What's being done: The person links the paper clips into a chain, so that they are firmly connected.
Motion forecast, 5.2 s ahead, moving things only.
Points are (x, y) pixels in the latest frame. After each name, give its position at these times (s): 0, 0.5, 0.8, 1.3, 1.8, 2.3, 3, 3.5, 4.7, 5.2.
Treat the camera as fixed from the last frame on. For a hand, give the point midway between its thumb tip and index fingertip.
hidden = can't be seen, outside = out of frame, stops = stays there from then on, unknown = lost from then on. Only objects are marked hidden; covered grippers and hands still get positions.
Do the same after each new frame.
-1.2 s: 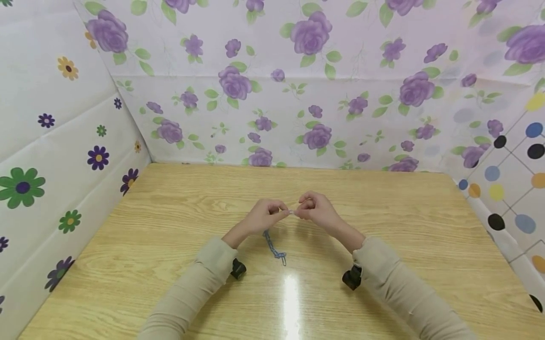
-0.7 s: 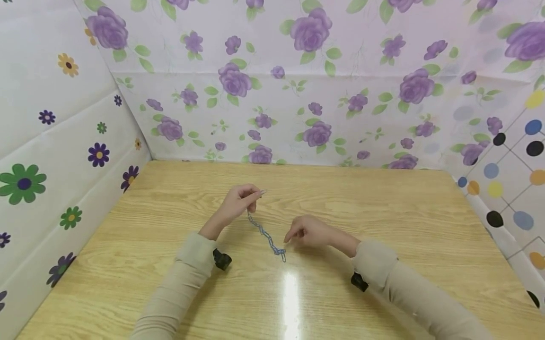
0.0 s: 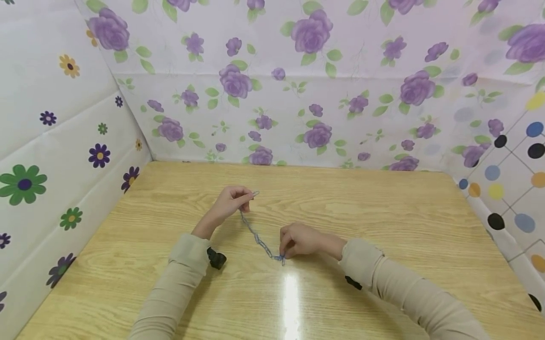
blue paper clip chain: (257, 237) (263, 238) (281, 233) (297, 233) (302, 230) (301, 228) (302, 226) (300, 227) stops
left hand: (251, 197) (258, 198) (268, 200) (284, 208) (293, 210) (296, 211) (297, 206) (299, 209) (289, 207) (295, 209)
right hand: (280, 254) (283, 237) (296, 219) (308, 209) (309, 208) (307, 205) (308, 204) (304, 208) (314, 209) (309, 211)

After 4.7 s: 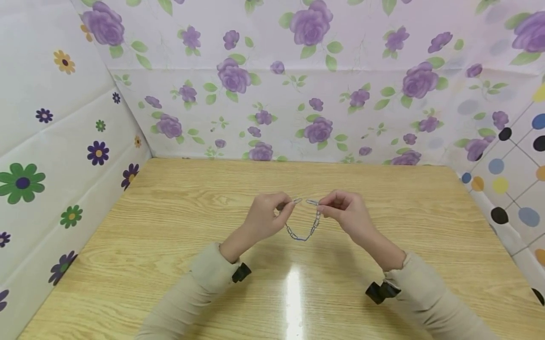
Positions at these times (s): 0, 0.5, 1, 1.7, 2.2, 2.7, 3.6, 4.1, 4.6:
left hand: (289, 204) (295, 206) (296, 210) (296, 205) (296, 207) (298, 212) (299, 208) (297, 210) (291, 210)

